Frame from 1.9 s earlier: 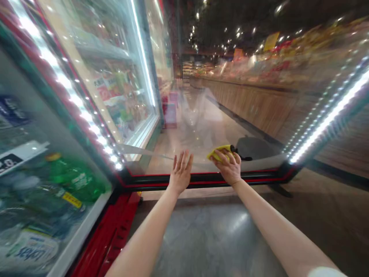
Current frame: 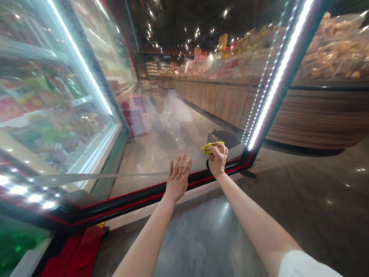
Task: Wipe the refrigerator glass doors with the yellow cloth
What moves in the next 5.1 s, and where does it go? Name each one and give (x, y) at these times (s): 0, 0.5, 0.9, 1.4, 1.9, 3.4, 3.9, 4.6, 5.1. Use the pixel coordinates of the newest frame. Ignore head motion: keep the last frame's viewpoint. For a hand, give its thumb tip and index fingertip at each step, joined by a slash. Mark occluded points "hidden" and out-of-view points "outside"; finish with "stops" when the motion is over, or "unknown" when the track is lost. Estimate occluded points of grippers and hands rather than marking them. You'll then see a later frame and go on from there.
yellow cleaning cloth: (212, 146) (222, 142) (207, 149) (220, 147) (225, 143) (231, 154) (221, 156) (208, 155) (207, 166)
red-framed glass refrigerator door: (157, 83) (159, 82) (160, 84) (163, 86) (166, 83) (171, 87) (168, 85) stops
left hand: (183, 176)/(192, 161) (193, 175)/(201, 160) (188, 174)/(196, 159) (192, 174)/(200, 159) (193, 175)/(202, 160) (191, 176)/(199, 163) (186, 176)/(195, 162) (173, 180)/(181, 166) (171, 179)/(178, 165)
right hand: (213, 155)/(206, 151) (220, 152)/(213, 142) (206, 158)/(198, 151) (216, 157)/(215, 144) (222, 151)/(220, 140) (223, 159)/(233, 151) (216, 163)/(223, 153) (199, 166)/(202, 151) (207, 171)/(200, 171)

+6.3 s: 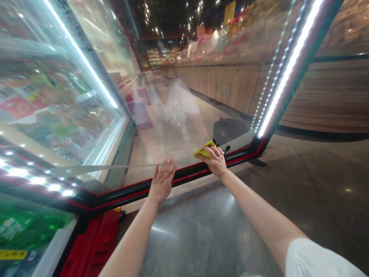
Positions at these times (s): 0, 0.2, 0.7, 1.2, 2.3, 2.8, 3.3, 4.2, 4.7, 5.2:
yellow cleaning cloth: (205, 149) (194, 152) (204, 158) (182, 158) (184, 168) (173, 152) (181, 167) (169, 161) (159, 173) (148, 163)
red-framed glass refrigerator door: (168, 75) (169, 74) (168, 75) (170, 77) (168, 80) (165, 82) (166, 83) (167, 80) (165, 83) (164, 85)
left hand: (169, 179)/(177, 165) (164, 181)/(173, 166) (164, 182)/(173, 168) (155, 187)/(164, 171) (155, 188)/(162, 171) (156, 187)/(158, 171) (151, 191)/(153, 173) (145, 192)/(144, 174) (137, 200)/(135, 181) (137, 199)/(133, 181)
right hand: (202, 158)/(196, 156) (190, 160)/(184, 157) (203, 165)/(196, 165) (183, 168)/(173, 165) (186, 176)/(176, 177) (174, 164)/(160, 163) (183, 173)/(172, 176) (170, 171)/(160, 171) (161, 182)/(149, 183) (147, 174)/(139, 173)

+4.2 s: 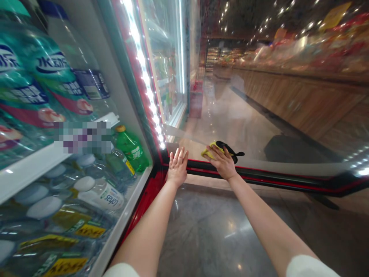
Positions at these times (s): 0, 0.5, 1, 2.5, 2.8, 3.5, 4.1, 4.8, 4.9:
yellow cleaning cloth: (213, 151) (198, 157) (196, 144) (197, 160) (201, 163) (186, 167) (183, 165) (214, 171) (218, 173)
red-framed glass refrigerator door: (245, 75) (242, 78) (241, 79) (241, 78) (243, 78) (239, 86) (240, 85) (249, 77) (247, 75)
left hand: (183, 167)/(187, 152) (175, 170)/(179, 154) (176, 169)/(178, 154) (176, 175)/(180, 158) (181, 171)/(187, 155) (167, 178)/(171, 162) (169, 179)/(177, 163) (193, 182)/(207, 170) (196, 183)/(211, 171)
right hand: (211, 160)/(203, 155) (198, 165)/(188, 161) (192, 153)/(185, 149) (196, 169)/(188, 165) (205, 174)/(197, 174) (186, 176)/(180, 173) (180, 176)/(175, 174) (219, 182)/(207, 178) (224, 183)/(212, 179)

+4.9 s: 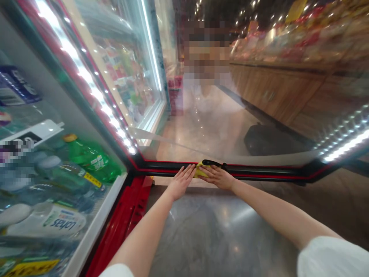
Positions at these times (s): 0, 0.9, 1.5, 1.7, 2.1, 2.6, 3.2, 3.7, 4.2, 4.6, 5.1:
yellow cleaning cloth: (204, 169) (248, 171) (242, 170) (259, 171) (267, 171) (259, 170) (265, 169) (272, 148) (299, 107) (277, 139) (338, 106)
red-framed glass refrigerator door: (220, 69) (223, 70) (223, 70) (225, 69) (224, 70) (224, 71) (219, 70) (221, 51) (221, 21) (232, 10) (244, 19)
left hand: (183, 183)/(196, 169) (206, 181)/(220, 172) (212, 180)/(229, 173) (216, 180)/(232, 174) unknown
right hand: (211, 178)/(198, 176) (251, 180)/(241, 177) (241, 179)/(234, 175) (258, 177)/(252, 175) (264, 176)/(259, 175) (258, 177)/(251, 174) (263, 178)/(254, 173) (268, 159)/(258, 151) (295, 123)/(282, 113) (273, 153)/(261, 145) (314, 127)/(309, 111)

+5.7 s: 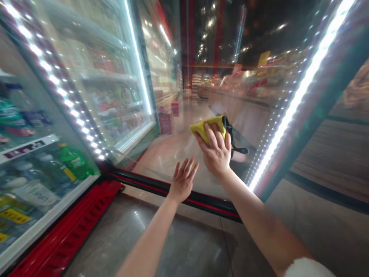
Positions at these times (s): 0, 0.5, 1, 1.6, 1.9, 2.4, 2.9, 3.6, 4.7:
yellow cleaning cloth: (209, 129) (245, 89) (219, 151) (212, 169) (236, 157) (254, 183) (258, 186) (233, 205) (228, 172)
red-framed glass refrigerator door: (193, 77) (178, 59) (174, 73) (171, 73) (174, 71) (185, 82) (186, 90) (182, 83) (160, 36)
left hand: (188, 178)/(197, 163) (184, 181)/(192, 166) (194, 180)/(198, 163) (188, 172)/(190, 157) (201, 179)/(208, 165) (216, 188)/(226, 175) (230, 193)/(243, 180) (220, 185)/(234, 169) (206, 185)/(223, 169)
right hand: (202, 145)/(194, 133) (227, 109)/(224, 90) (222, 162)/(210, 160) (213, 179)/(203, 175) (233, 167)/(226, 161) (251, 191)/(242, 185) (255, 196)/(243, 188) (229, 210)/(221, 206) (225, 186)/(229, 168)

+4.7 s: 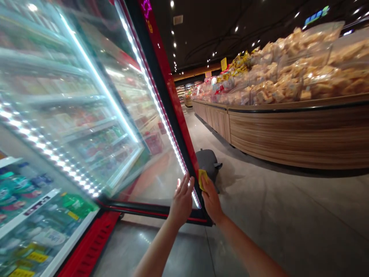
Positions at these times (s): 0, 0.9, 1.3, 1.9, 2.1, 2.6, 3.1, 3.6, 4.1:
yellow cleaning cloth: (203, 178) (186, 129) (168, 72) (197, 161) (203, 183) (207, 214) (188, 151) (157, 73) outside
red-framed glass refrigerator door: (115, 104) (79, 87) (59, 80) (96, 91) (104, 98) (122, 111) (78, 96) (30, 70) (31, 68)
left hand: (187, 195)/(193, 179) (185, 157)/(181, 138) (182, 133)/(174, 111) (187, 154)/(179, 134) (193, 170)/(183, 151) (187, 176)/(177, 157) (175, 156)/(168, 138) (163, 115)/(152, 88) (151, 79)/(134, 36)
right hand: (205, 191)/(201, 175) (189, 139)/(182, 123) (172, 87)/(160, 63) (197, 172)/(193, 161) (200, 194)/(198, 182) (203, 220)/(203, 205) (187, 162)/(182, 149) (162, 89)/(147, 64) outside

